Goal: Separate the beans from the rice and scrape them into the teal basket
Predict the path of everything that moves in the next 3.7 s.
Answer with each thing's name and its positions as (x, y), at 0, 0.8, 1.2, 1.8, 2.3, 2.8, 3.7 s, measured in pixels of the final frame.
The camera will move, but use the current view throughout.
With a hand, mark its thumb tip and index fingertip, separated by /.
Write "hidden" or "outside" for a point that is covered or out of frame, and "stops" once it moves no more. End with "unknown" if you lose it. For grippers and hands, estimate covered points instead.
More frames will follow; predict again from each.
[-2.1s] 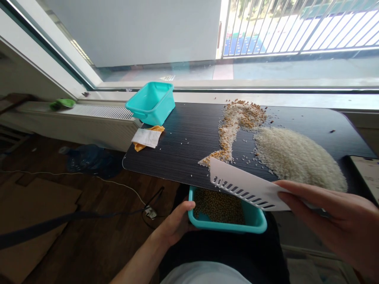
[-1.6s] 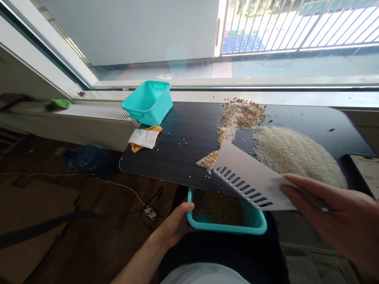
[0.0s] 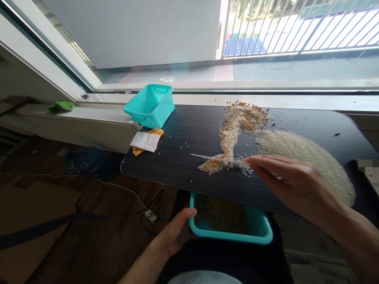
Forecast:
white slotted plastic scraper: (228, 160) (233, 175) (263, 199) (251, 189) (248, 204) (243, 180) (232, 176)
right hand: (257, 167)/(244, 162) (271, 188)/(255, 181) (308, 213)/(290, 202) (289, 198)/(276, 194) (292, 212)/(276, 203) (278, 190)/(266, 181) (260, 182)/(249, 175)

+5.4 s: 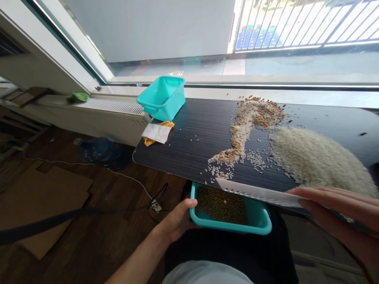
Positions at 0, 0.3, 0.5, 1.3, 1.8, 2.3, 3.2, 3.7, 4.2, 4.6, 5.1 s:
white slotted plastic scraper: hidden (259, 171) (262, 179) (257, 177) (257, 181) (249, 184) (248, 143) (245, 151) (236, 158) (234, 169) (255, 180)
teal basket with beans: (230, 210) (232, 212) (233, 211) (234, 210) (234, 210) (234, 211) (233, 211) (235, 211) (234, 212) stops
left hand: (196, 200)/(206, 196) (198, 201)/(209, 200) (199, 200)/(209, 201) (200, 200)/(210, 201) (200, 199)/(210, 199) (200, 200)/(211, 200) (200, 199)/(209, 198) (200, 199)/(211, 198) (200, 200)/(211, 198) (201, 200)/(210, 198) (203, 201)/(214, 202)

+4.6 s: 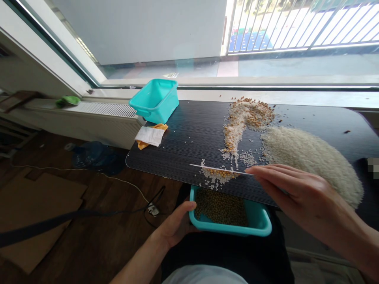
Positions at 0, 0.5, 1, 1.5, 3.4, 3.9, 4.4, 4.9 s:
white slotted plastic scraper: (226, 170) (246, 181) (275, 193) (257, 176) (285, 166) (255, 164) (256, 170) (260, 174)
teal basket with beans: (229, 212) (231, 214) (242, 220) stops
left hand: (195, 202)/(205, 199) (197, 203)/(209, 203) (205, 205)/(216, 205) (204, 207)/(215, 207) (203, 205)/(212, 203) (203, 206)/(213, 204) stops
right hand: (260, 180)/(245, 175) (284, 193)/(271, 184) (322, 214)/(307, 200) (298, 188)/(284, 180) (325, 177)/(315, 164) (290, 170)/(275, 162) (292, 175)/(278, 169) (302, 185)/(286, 176)

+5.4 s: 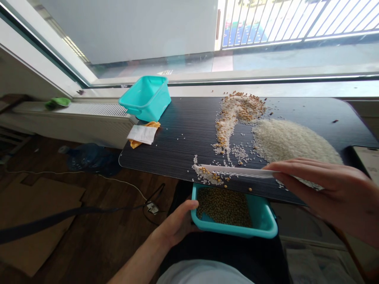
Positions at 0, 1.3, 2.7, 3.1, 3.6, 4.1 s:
white slotted plastic scraper: (242, 172) (263, 187) (252, 182) (251, 180) (254, 179) (254, 179)
right hand: (280, 179)/(267, 173) (311, 198)/(294, 187) (294, 192)/(277, 183) (294, 189)/(278, 181) (294, 187)/(279, 179) (295, 186)/(280, 178)

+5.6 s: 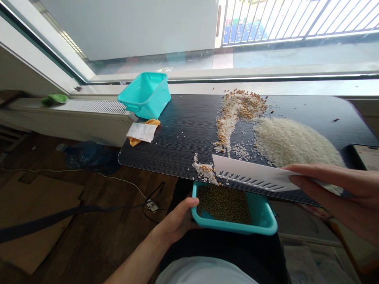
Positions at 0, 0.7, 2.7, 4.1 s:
white slotted plastic scraper: (256, 174) (252, 175) (265, 176) (246, 161)
right hand: (298, 181)/(283, 175) (282, 177)/(271, 174) (304, 181)/(293, 171) (279, 163)/(265, 158)

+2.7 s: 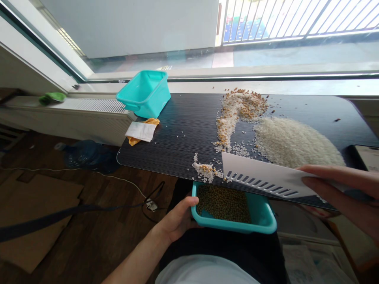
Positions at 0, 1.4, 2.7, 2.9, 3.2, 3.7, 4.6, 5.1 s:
white slotted plastic scraper: (266, 177) (247, 161) (247, 162) (252, 167) (249, 172) (248, 178) (252, 171) (251, 166)
right hand: (307, 183)/(295, 172) (282, 163)/(267, 159) (280, 164)/(267, 158) (288, 169)/(276, 163) (287, 175)/(275, 168) (287, 182)/(273, 175) (278, 173)/(269, 169) (281, 167)/(271, 164)

